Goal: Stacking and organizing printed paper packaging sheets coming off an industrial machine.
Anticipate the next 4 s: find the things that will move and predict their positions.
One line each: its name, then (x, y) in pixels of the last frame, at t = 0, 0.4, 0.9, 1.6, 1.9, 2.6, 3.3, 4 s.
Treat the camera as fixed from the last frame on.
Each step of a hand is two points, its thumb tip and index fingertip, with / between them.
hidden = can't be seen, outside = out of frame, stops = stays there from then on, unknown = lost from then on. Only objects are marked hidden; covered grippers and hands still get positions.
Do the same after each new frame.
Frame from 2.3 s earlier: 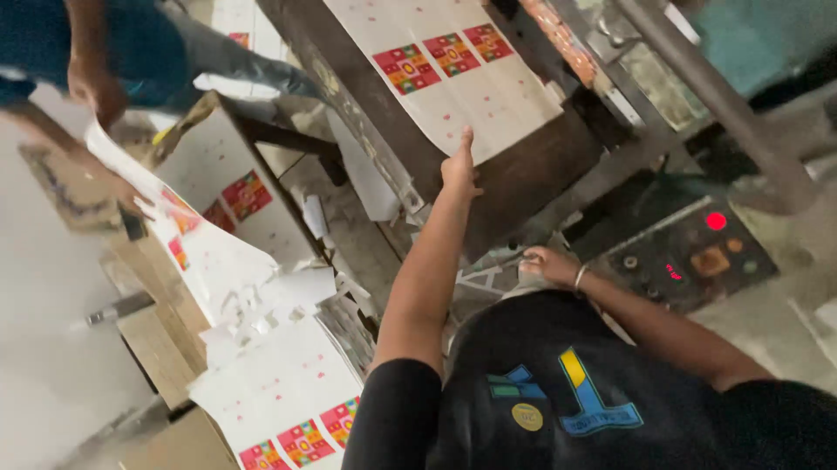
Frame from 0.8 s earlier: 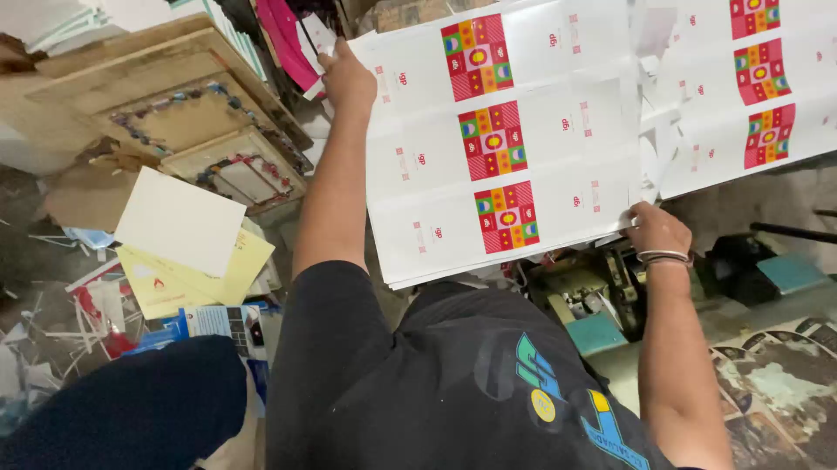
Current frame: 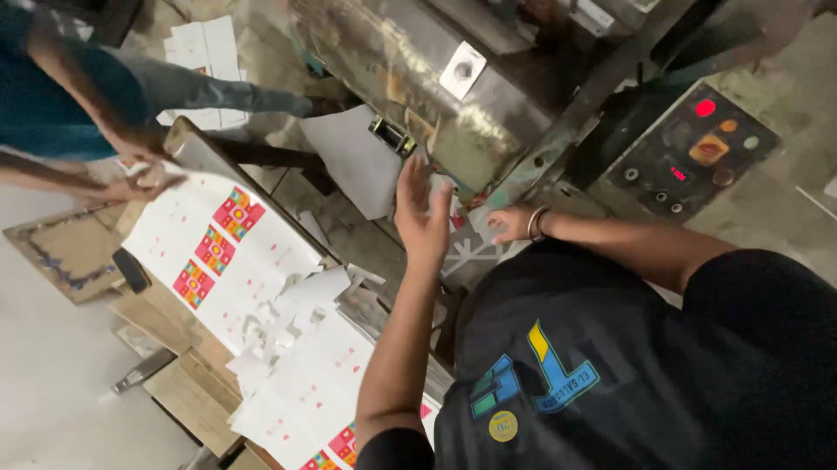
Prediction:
printed packaging sheet: hidden (369, 65) (322, 280) (344, 443) outside (346, 445) (346, 445) hidden
printed packaging sheet: (216, 249) (216, 249) (216, 249) hidden hidden hidden (384, 113) (306, 405)
left hand: (445, 184)/(409, 157) (395, 141)/(375, 166) (268, 379)/(260, 372) outside outside (416, 234)/(374, 219) (371, 193)/(365, 200) outside
right hand: (495, 246)/(488, 227) (525, 210)/(524, 195) (451, 224)/(456, 238) (356, 326)/(349, 325) (357, 321)/(357, 316) (503, 227)/(500, 220) (511, 201)/(509, 194) (325, 310)/(321, 311)

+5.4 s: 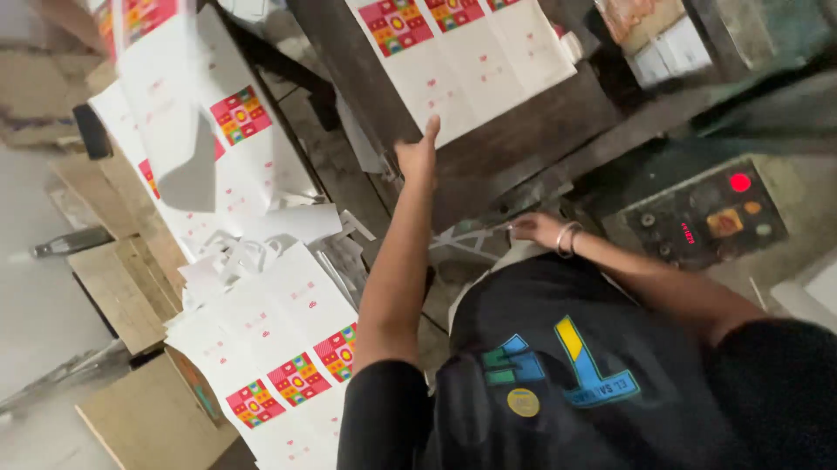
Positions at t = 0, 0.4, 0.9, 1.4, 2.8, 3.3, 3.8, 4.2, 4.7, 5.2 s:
printed packaging sheet: (455, 13) (396, 170) (260, 363) (305, 372) (304, 373) hidden hidden hidden hidden hidden
printed packaging sheet: (146, 26) (146, 26) hidden hidden (414, 156) (244, 409) (297, 391) (307, 373) stops
printed packaging sheet: hidden (197, 144) (197, 144) (197, 144) (197, 144) hidden hidden hidden hidden (414, 65)
left hand: (438, 121)/(401, 120) (330, 215)/(324, 219) (300, 460)/(299, 452) (275, 419)/(251, 447) (335, 197)/(323, 203) outside (357, 413)/(356, 445) (350, 421)/(354, 438) (546, 97)/(515, 58) (361, 182)/(355, 191)
right hand: (536, 233)/(523, 230) (533, 181)/(523, 196) (359, 288)/(352, 289) (382, 308)/(389, 308) (531, 180)/(529, 180) (351, 212)/(344, 221) (356, 228)/(297, 228) (388, 229)/(352, 201) (516, 234)/(509, 211) (540, 176)/(538, 175)

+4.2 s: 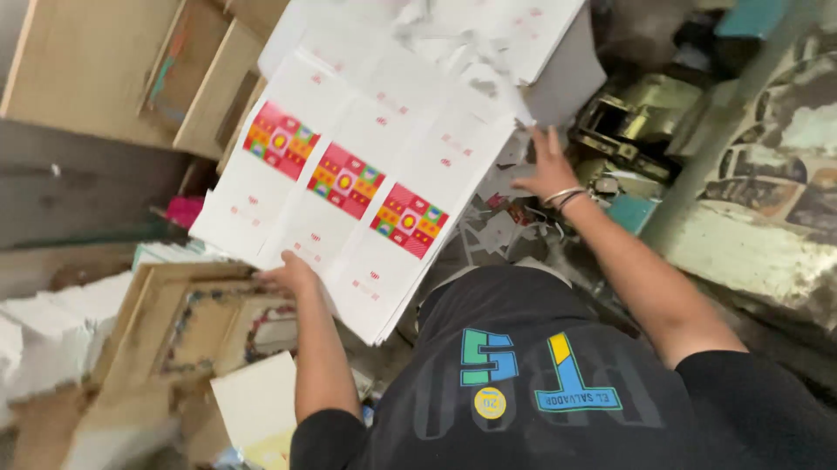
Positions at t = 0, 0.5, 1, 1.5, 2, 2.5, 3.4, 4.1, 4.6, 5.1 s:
printed packaging sheet: hidden hidden (671, 120) (383, 179) (338, 188) (346, 184) (346, 184) hidden hidden hidden
printed packaging sheet: outside outside outside hidden hidden hidden (801, 124) (330, 210) (361, 217) (508, 230)
left hand: (291, 256)/(268, 269) (765, 256)/(782, 214) (543, 130)/(526, 128) (200, 257)/(207, 248) (324, 268)/(290, 289) (347, 230)/(292, 236) (599, 135)/(581, 134) (240, 261)/(241, 259) (248, 238)/(224, 225) (420, 149)/(425, 127)
right hand: (519, 182)/(533, 133) (560, 288)/(566, 270) (608, 275)/(596, 271) (531, 171)/(519, 171) (505, 151)/(483, 99) (569, 211)/(560, 206) (641, 290)/(617, 283) (516, 118)/(496, 118) (545, 157)/(535, 147) (568, 282)/(589, 260)

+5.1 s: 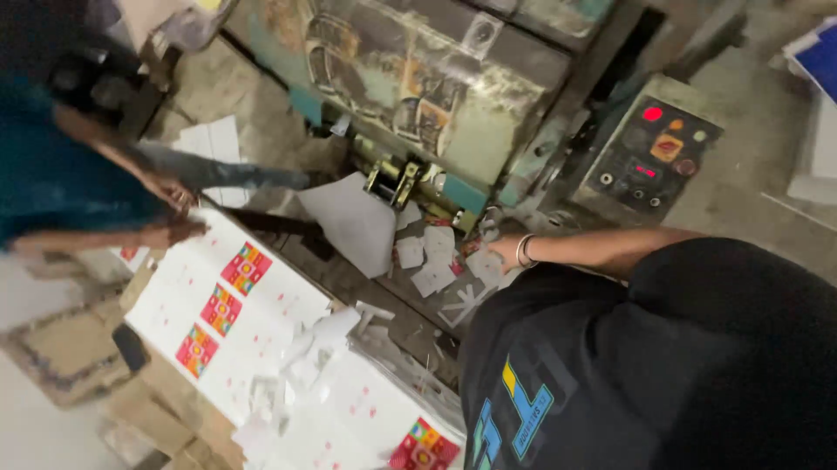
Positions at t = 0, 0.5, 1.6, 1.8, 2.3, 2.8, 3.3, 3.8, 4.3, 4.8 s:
printed packaging sheet: hidden (392, 60) outside outside outside outside outside hidden hidden hidden
printed packaging sheet: (221, 309) (221, 309) hidden hidden hidden hidden (366, 158) (391, 420) outside outside
left hand: (350, 449)/(334, 441) (440, 116)/(420, 129) outside outside outside (469, 173)/(426, 156) (369, 255)/(364, 259) outside outside outside
right hand: (501, 283)/(483, 256) (523, 243)/(513, 231) (380, 357)/(376, 359) (384, 355)/(378, 356) (423, 285)/(417, 279) (507, 262)/(506, 262) (526, 217)/(526, 214) (427, 281)/(421, 286) (356, 340)/(341, 342) (375, 304)/(363, 293)

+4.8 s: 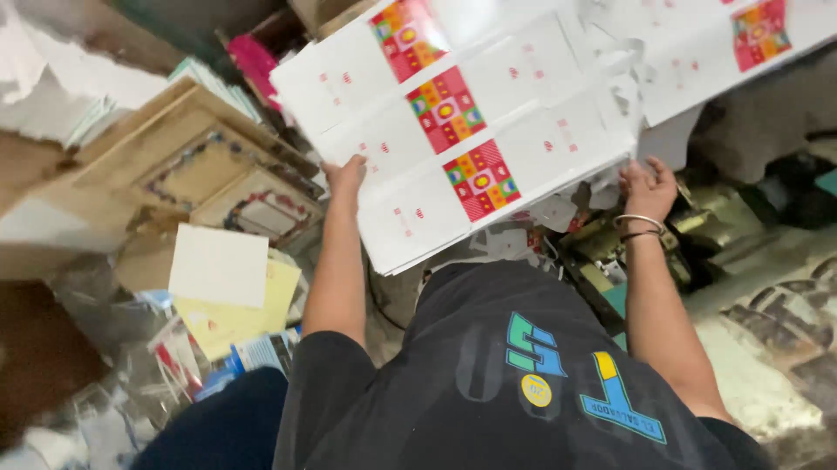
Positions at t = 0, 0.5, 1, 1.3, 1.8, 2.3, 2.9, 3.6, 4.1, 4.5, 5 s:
printed packaging sheet: hidden hidden outside (667, 230) (517, 54) (425, 91) (461, 101) (461, 101) hidden hidden hidden
printed packaging sheet: hidden outside outside outside hidden hidden hidden (768, 219) (483, 60) (459, 93) (459, 78)
left hand: (366, 160)/(338, 153) (694, 304)/(721, 281) (710, 240)/(684, 202) (624, 138)/(615, 128) (321, 64)/(298, 37) (349, 146)/(292, 146) (614, 214)/(621, 169) (645, 176)/(629, 175) (282, 69)/(289, 69) (359, 184)/(358, 186) (379, 151)/(332, 127)
right hand: (631, 170)/(649, 162) (573, 304)/(571, 295) (604, 345)/(599, 340) (613, 329)/(607, 321) (635, 159)/(622, 144) (613, 140)/(645, 94) (546, 287)/(556, 281) (596, 323)/(580, 318) (623, 143)/(618, 128) (579, 159)/(580, 148) (616, 193)/(630, 186)

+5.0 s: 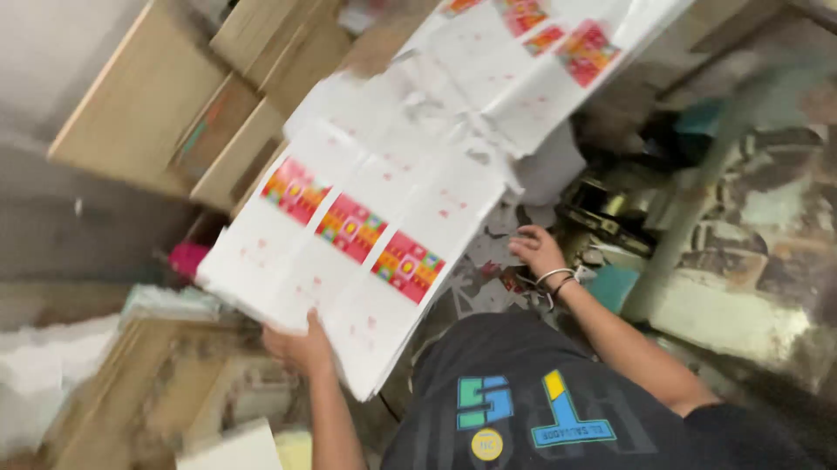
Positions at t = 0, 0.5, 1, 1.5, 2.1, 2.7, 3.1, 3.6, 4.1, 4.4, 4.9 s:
printed packaging sheet: hidden hidden (737, 209) (737, 209) (737, 209) (737, 209) (737, 209) (698, 195) (449, 199) (330, 260) (346, 253)
left hand: (322, 309)/(275, 313) (464, 160)/(479, 124) (599, 111)/(610, 137) (557, 272)/(596, 261) (377, 199)/(333, 186) (589, 205)/(572, 170) (823, 321)/(801, 283) (543, 204)/(533, 189) (228, 247)/(236, 235) (315, 333)/(309, 325) (319, 337)/(304, 337)
right hand: (519, 236)/(526, 224) (613, 454)/(639, 398) outside/(593, 440) outside/(550, 444) (532, 451)/(531, 422) outside/(628, 465) outside/(630, 465) (649, 390)/(615, 370) (513, 250)/(502, 242) (470, 258)/(462, 250) (498, 234)/(501, 233)

